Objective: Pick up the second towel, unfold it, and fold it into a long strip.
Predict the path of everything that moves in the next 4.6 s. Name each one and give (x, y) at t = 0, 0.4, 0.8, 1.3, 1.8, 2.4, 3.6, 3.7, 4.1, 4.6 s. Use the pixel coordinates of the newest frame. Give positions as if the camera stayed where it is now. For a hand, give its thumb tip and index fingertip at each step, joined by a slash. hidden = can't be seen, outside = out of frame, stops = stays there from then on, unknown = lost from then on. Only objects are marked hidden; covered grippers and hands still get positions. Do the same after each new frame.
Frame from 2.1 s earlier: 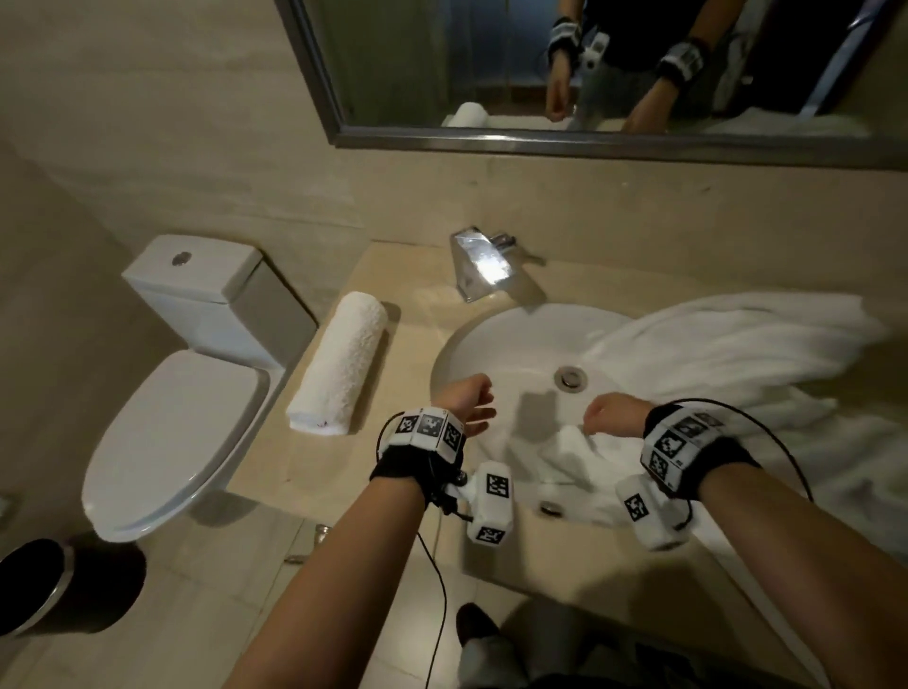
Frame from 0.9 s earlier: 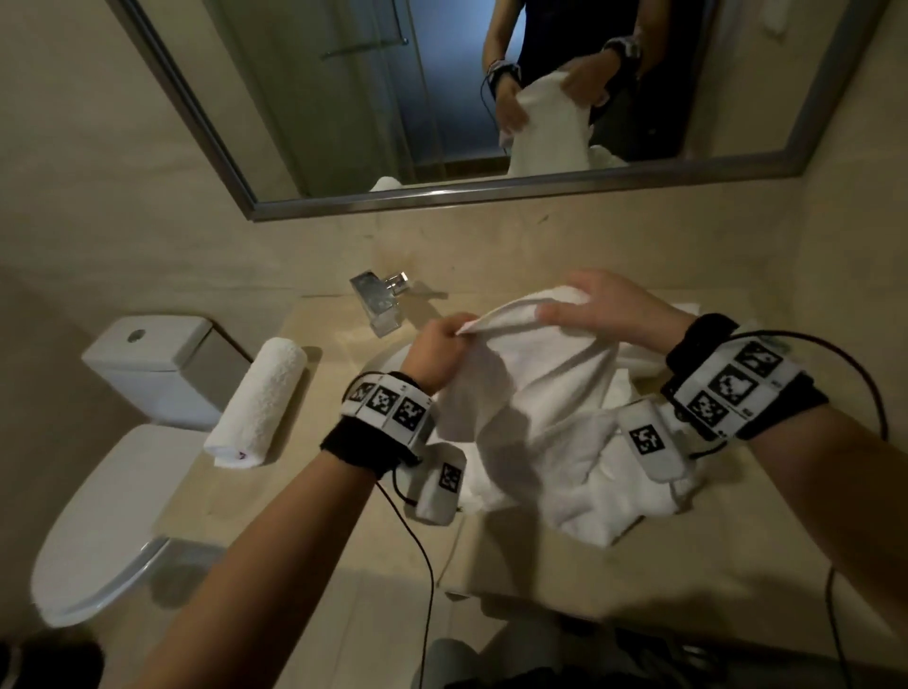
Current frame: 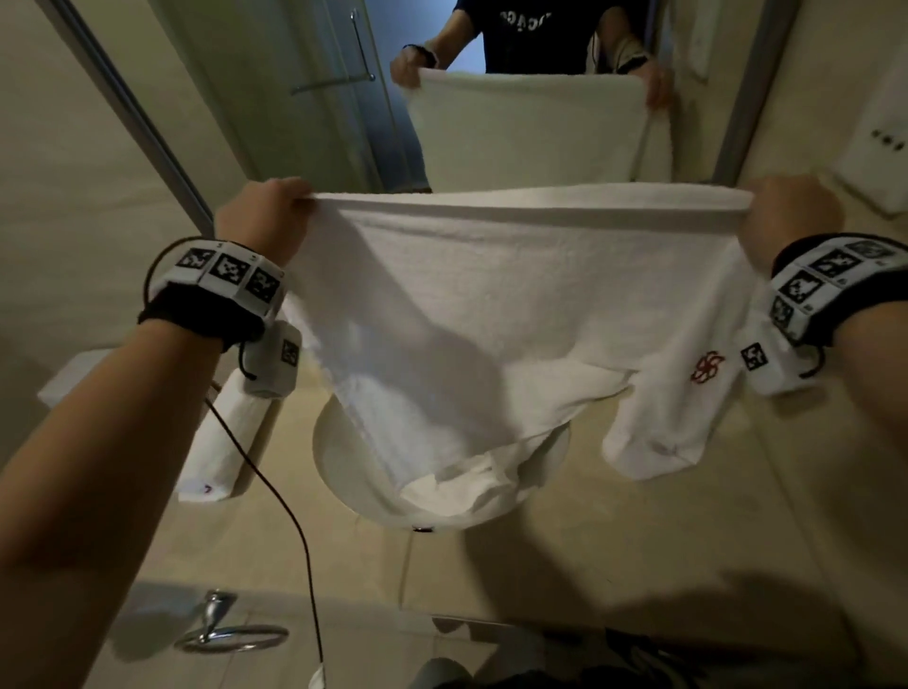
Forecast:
white towel with red flower logo: (518, 305) (507, 275) (466, 442) (527, 566) (510, 574) (507, 590) (574, 487) (576, 487) (565, 489) (583, 499)
left hand: (302, 198)/(311, 194) (209, 174)/(221, 163) (195, 431)/(225, 417) (202, 635)/(219, 615) (167, 610)/(176, 593) (150, 620)/(181, 605) (373, 487)/(383, 492) (399, 491)/(407, 496) (472, 507)/(496, 541) (482, 548)/(469, 475)
right hand: (759, 210)/(756, 210) (837, 148)/(833, 143) (782, 412)/(784, 411) outside outside outside (639, 578)/(633, 535) (647, 583)/(628, 536) (661, 581)/(645, 575) (692, 612)/(663, 593)

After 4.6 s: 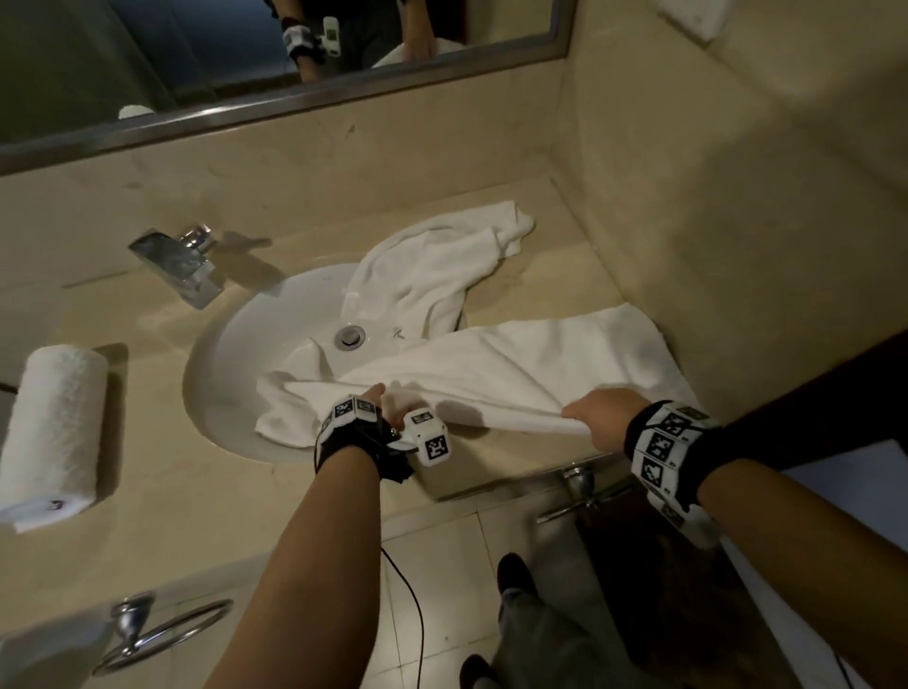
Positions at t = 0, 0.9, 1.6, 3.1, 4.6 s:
white towel with red flower logo: (490, 376) (472, 376) (463, 421) (472, 456) (357, 489)
left hand: (413, 447)/(380, 388) (314, 405)/(309, 411) (293, 535)/(308, 499) (193, 533)/(194, 522) (175, 556)/(190, 511)
right hand: (592, 432)/(568, 427) (603, 415)/(582, 412) (595, 419)/(591, 413) (428, 430)/(415, 429) (168, 482)/(178, 481)

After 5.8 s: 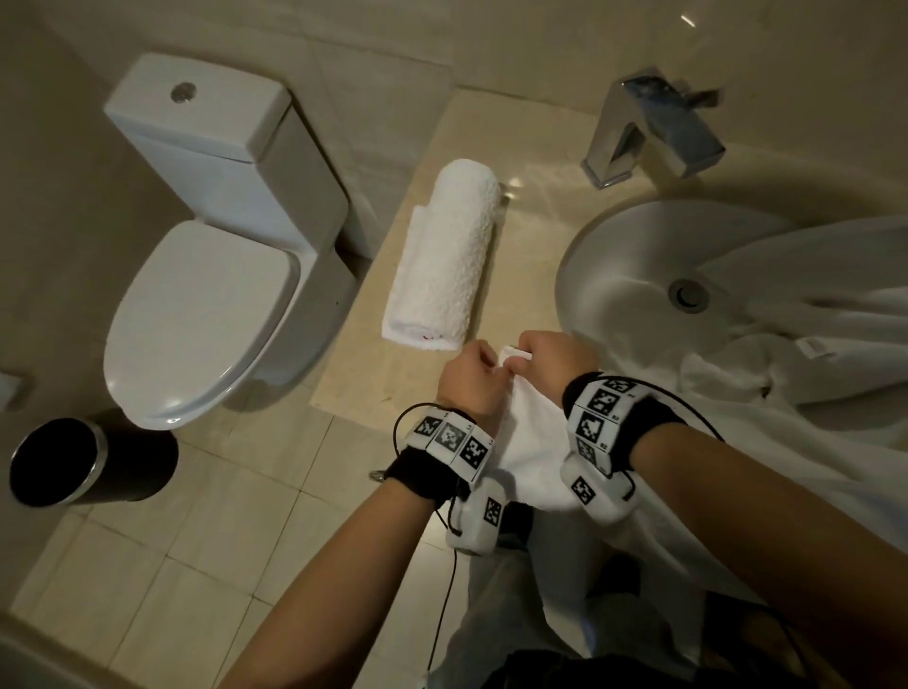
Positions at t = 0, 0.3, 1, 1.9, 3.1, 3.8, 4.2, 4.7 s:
white towel with red flower logo: (709, 526) (706, 532) (701, 535) (689, 552) (669, 544) (792, 549) (805, 541) (832, 553)
left hand: (507, 365)/(500, 365) (518, 391)/(498, 407) (478, 514)/(473, 501) (465, 486)/(460, 487) (432, 483)/(429, 475) (515, 411)/(507, 364) (551, 411)/(541, 381) (567, 438)/(548, 405)
right hand: (510, 356)/(526, 361) (517, 346)/(509, 351) (525, 344)/(528, 351) (525, 340)/(530, 338) (492, 339)/(508, 337) (618, 455)/(646, 459) (681, 486)/(711, 493) (896, 524)/outside

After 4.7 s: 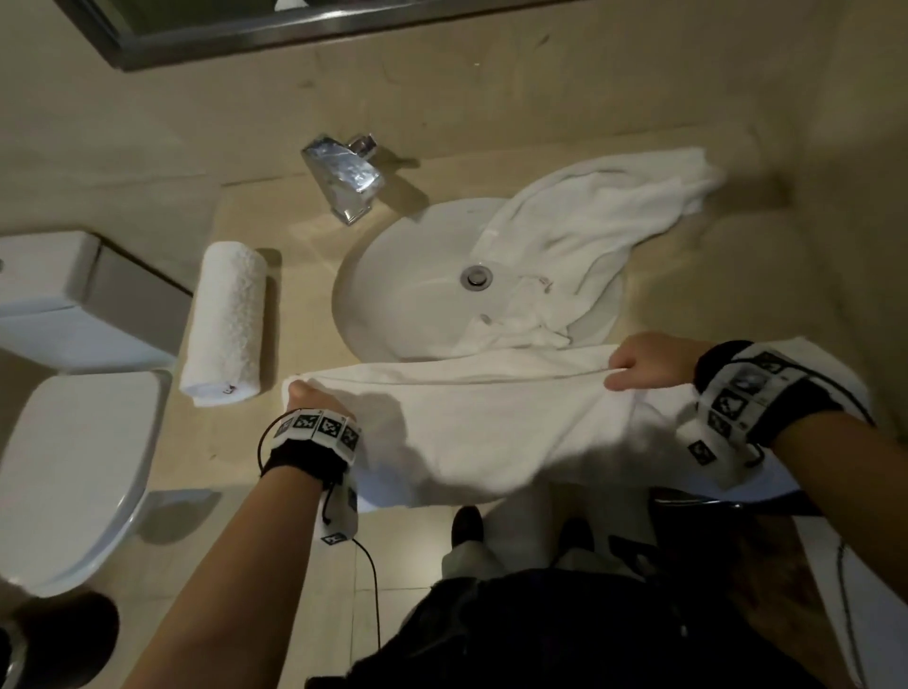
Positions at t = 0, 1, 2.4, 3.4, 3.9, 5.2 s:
white towel with red flower logo: (567, 426) (576, 413) (572, 384) (558, 426) (562, 416) (568, 408)
left hand: (360, 424)/(349, 405) (439, 368)/(420, 343) (800, 373)/(826, 368) (736, 336)/(712, 352) (692, 327)/(660, 332) (460, 397)/(412, 376)
right hand: (599, 385)/(636, 385) (756, 365)/(763, 363) (857, 405)/(857, 411) (819, 337)/(819, 343) (815, 317)/(825, 326) (680, 354)/(694, 315)

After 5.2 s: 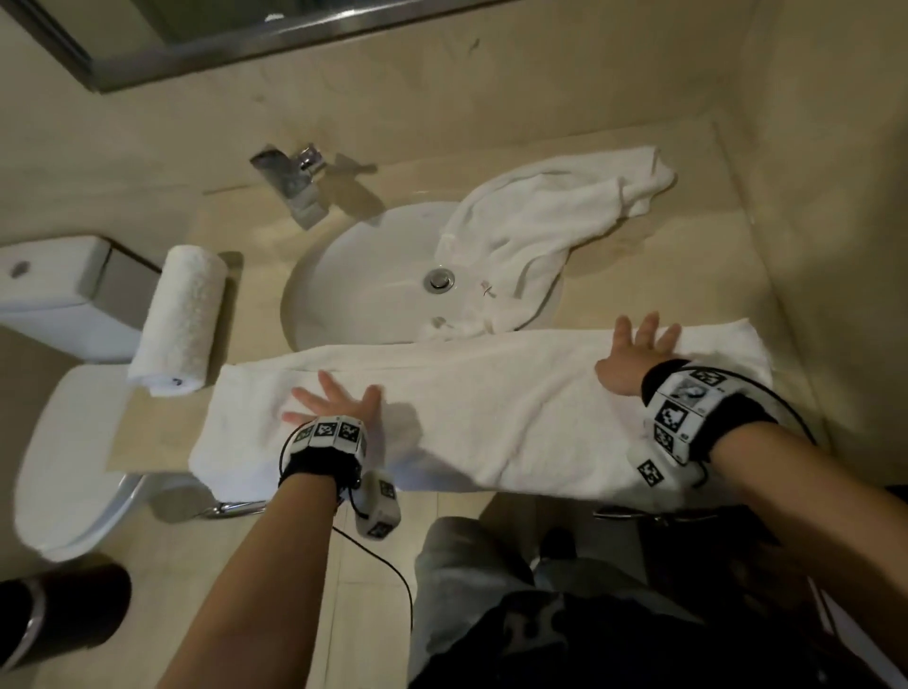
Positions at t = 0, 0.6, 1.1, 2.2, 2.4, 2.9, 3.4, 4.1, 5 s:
white towel with red flower logo: (490, 412) (474, 416) (458, 407) (443, 426) (422, 428) (419, 417) (410, 404) (406, 406) (391, 402)
left hand: (376, 397)/(334, 374) (285, 384)/(290, 371) (277, 349)/(263, 347) (197, 448)/(180, 455) (182, 468)/(179, 483) (204, 433)/(200, 439) (193, 477)/(195, 502) (218, 477)/(197, 486) (182, 438)/(183, 438)
right hand: (601, 361)/(624, 321) (518, 352)/(514, 345) (520, 325)/(531, 324) (327, 343)/(323, 340) (285, 345)/(285, 342) (271, 369)/(279, 340) (243, 354)/(236, 337) (260, 363)/(261, 350) (231, 347)/(228, 337)

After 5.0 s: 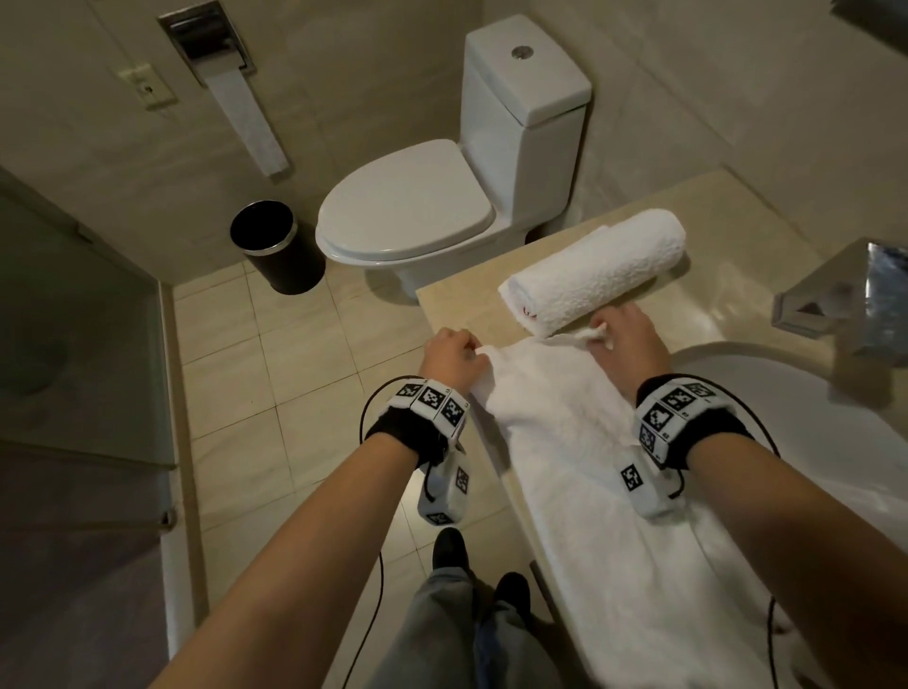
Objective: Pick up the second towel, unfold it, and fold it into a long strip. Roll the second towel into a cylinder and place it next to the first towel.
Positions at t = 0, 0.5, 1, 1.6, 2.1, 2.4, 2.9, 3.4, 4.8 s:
white towel with red flower logo: (631, 568) (614, 559) (625, 556) (624, 559) (629, 564) (629, 574) (632, 563) (636, 590) (621, 559)
left hand: (479, 355)/(477, 349) (472, 344)/(463, 346) (483, 340)/(483, 329) (478, 382)/(493, 366) (446, 386)/(469, 374) (480, 366)/(477, 358) (469, 349)/(478, 350) (473, 403)/(509, 402) (453, 358)/(457, 353)
right hand: (590, 343)/(597, 329) (588, 334)/(598, 319) (607, 321)/(605, 313) (639, 338)/(633, 335) (655, 336)/(649, 336) (644, 353)/(638, 346) (657, 325)/(648, 320) (667, 376)/(650, 372) (615, 324)/(608, 322)

